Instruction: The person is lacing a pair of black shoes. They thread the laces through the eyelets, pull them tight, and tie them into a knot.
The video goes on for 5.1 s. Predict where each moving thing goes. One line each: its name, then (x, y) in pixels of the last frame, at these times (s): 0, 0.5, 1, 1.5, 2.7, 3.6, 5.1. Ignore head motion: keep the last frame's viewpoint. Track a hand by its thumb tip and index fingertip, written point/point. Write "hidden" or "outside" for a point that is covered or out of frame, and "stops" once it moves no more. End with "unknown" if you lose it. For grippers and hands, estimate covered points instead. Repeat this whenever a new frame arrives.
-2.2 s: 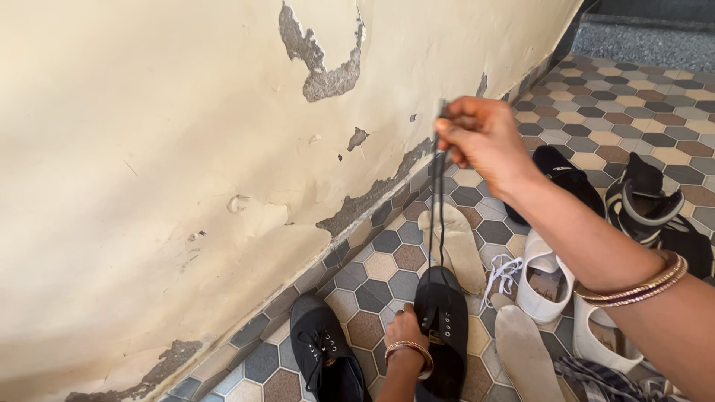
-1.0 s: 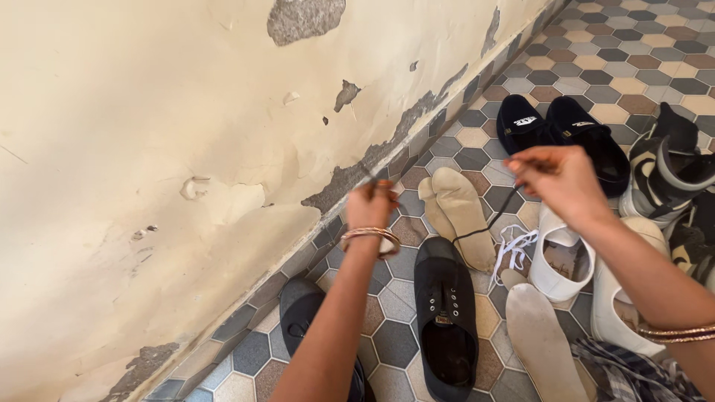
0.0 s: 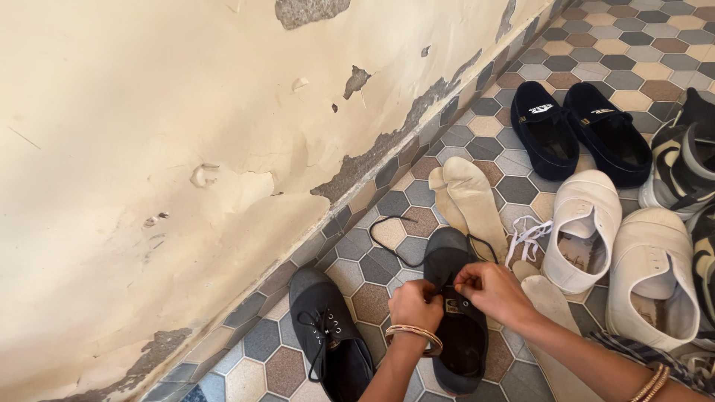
black shoelace: (438, 284) (435, 285) (435, 284) (416, 274) (436, 282) (412, 279) (419, 276)
left hand: (438, 294)/(433, 287) (433, 293)/(428, 289) (437, 284)/(434, 287) (384, 263)/(387, 265) (422, 249)/(422, 247) (461, 288)/(462, 289) (452, 286)/(462, 281)
right hand: (458, 289)/(458, 287) (452, 293)/(453, 289) (449, 292)/(449, 285) (478, 322)/(493, 313) (477, 320)/(478, 292) (480, 293)/(476, 293) (485, 272)/(481, 274)

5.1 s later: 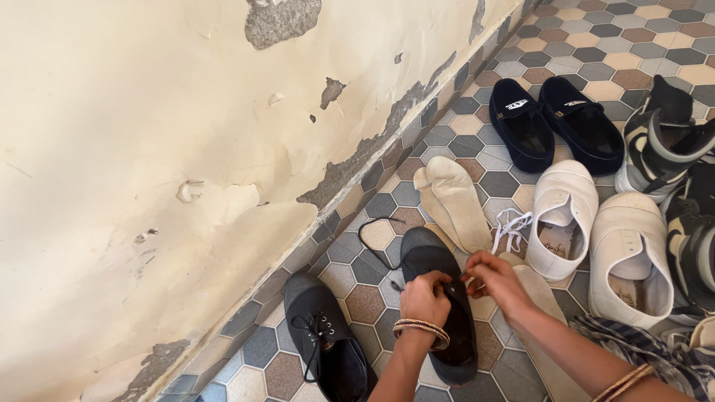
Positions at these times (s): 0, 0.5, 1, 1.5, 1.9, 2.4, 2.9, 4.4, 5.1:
black shoelace: (408, 276) (471, 267) (501, 253) (426, 288) (424, 288) (425, 288) (397, 282) (411, 275) (414, 256)
left hand: (438, 283)/(448, 278) (430, 319)/(411, 277) (422, 308)/(415, 298) (419, 297)/(416, 292) (421, 296)/(415, 291) (422, 293)/(421, 290) (349, 269)/(354, 270) (397, 251)/(391, 250) (404, 216)/(404, 215)
right hand: (471, 268)/(467, 270) (561, 198)/(561, 197) (618, 163)/(625, 148) (444, 299)/(442, 294) (436, 295)/(435, 292) (437, 299)/(439, 288) (455, 316)/(472, 302) (453, 248)/(452, 239) (439, 235)/(445, 248)

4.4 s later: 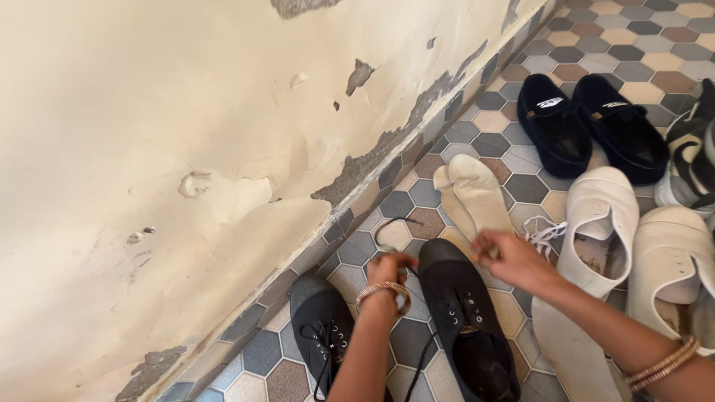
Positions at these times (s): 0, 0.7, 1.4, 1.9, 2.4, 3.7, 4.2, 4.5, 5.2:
black canvas shoe: (466, 318) (466, 318) (460, 328) (460, 316) (458, 325) stops
black shoelace: (425, 285) (432, 268) (463, 262) (494, 286) (470, 312) (484, 286) (480, 279) (475, 284) (474, 282)
left hand: (411, 258)/(403, 257) (428, 225)/(426, 224) (433, 323)/(443, 268) (434, 309)/(433, 295) (451, 327)/(449, 310) (445, 323)/(450, 315) (451, 321)/(450, 314) (446, 333)/(447, 317) (444, 333)/(445, 313)
right hand: (474, 260)/(472, 251) (461, 246)/(465, 260) (499, 258)/(487, 240) (531, 256)/(510, 237) (482, 301)/(467, 289) (489, 326)/(489, 319) (481, 327)/(478, 318) (483, 328)/(485, 325) (485, 319)/(480, 314)

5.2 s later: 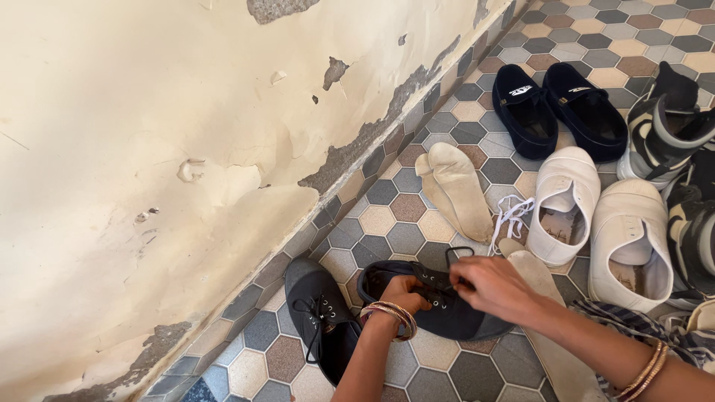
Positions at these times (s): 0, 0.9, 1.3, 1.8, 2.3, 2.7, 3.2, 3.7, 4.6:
right hand: (462, 287)/(458, 284) (454, 297)/(446, 286) (449, 293)/(439, 285) (451, 292)/(439, 285) (453, 289)/(438, 282) (455, 297)/(447, 290) (461, 283)/(458, 278) (458, 280)/(447, 276) (452, 285)/(442, 283)

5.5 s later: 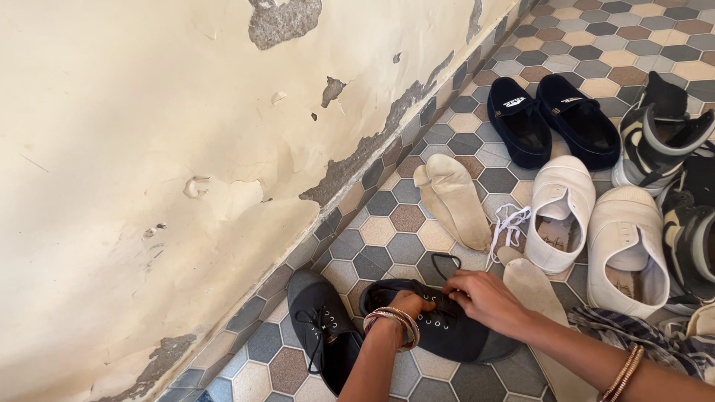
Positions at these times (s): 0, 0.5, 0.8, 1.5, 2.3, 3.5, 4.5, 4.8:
left hand: (433, 304)/(425, 298) (436, 301)/(434, 301) (445, 309)/(440, 304) (444, 302)/(434, 307) (448, 309)/(442, 306) (443, 309)/(435, 308) (440, 291)/(444, 297) (443, 292)/(435, 293)
right hand: (455, 297)/(446, 293) (451, 315)/(443, 297) (456, 311)/(452, 304) (464, 316)/(450, 301) (463, 314)/(453, 299) (463, 319)/(457, 309) (465, 297)/(454, 290) (471, 298)/(459, 280)

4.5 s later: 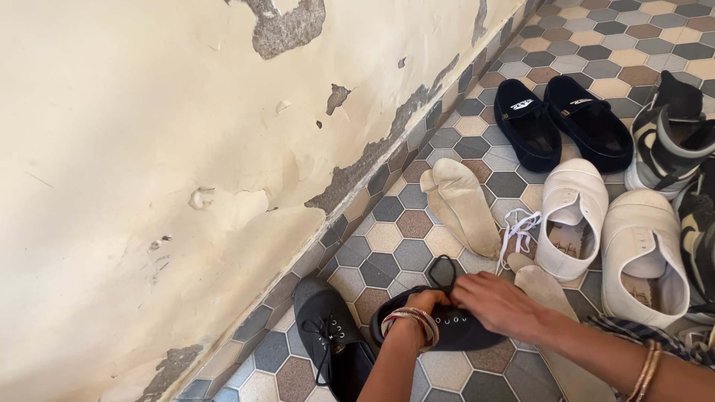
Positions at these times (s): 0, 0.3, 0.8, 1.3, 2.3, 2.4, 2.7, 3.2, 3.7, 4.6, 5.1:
black canvas shoe: (448, 319) (447, 319) (451, 316) (448, 315) (452, 305) stops
black shoelace: (436, 271) (435, 272) (433, 271) (433, 269) (430, 264) (432, 263) (452, 294) (547, 253) (503, 291) (441, 290) (437, 287)
left hand: (445, 299)/(448, 305) (447, 300)/(439, 301) (448, 304)/(444, 298) (449, 300)/(447, 291) (441, 278)/(442, 283) (440, 277)/(441, 282) (434, 281)/(423, 290) (438, 268)/(418, 269) (421, 288)/(419, 284) (428, 307)/(429, 282) (430, 302)/(426, 282)
right hand: (470, 305)/(459, 298) (476, 307)/(464, 288) (455, 291)/(452, 286) (454, 290)/(449, 284) (469, 305)/(466, 294) (475, 309)/(471, 298) (508, 293)/(506, 300) (703, 166)/(685, 155) (509, 255)/(500, 250) (457, 291)/(454, 287) (456, 292)/(450, 293)

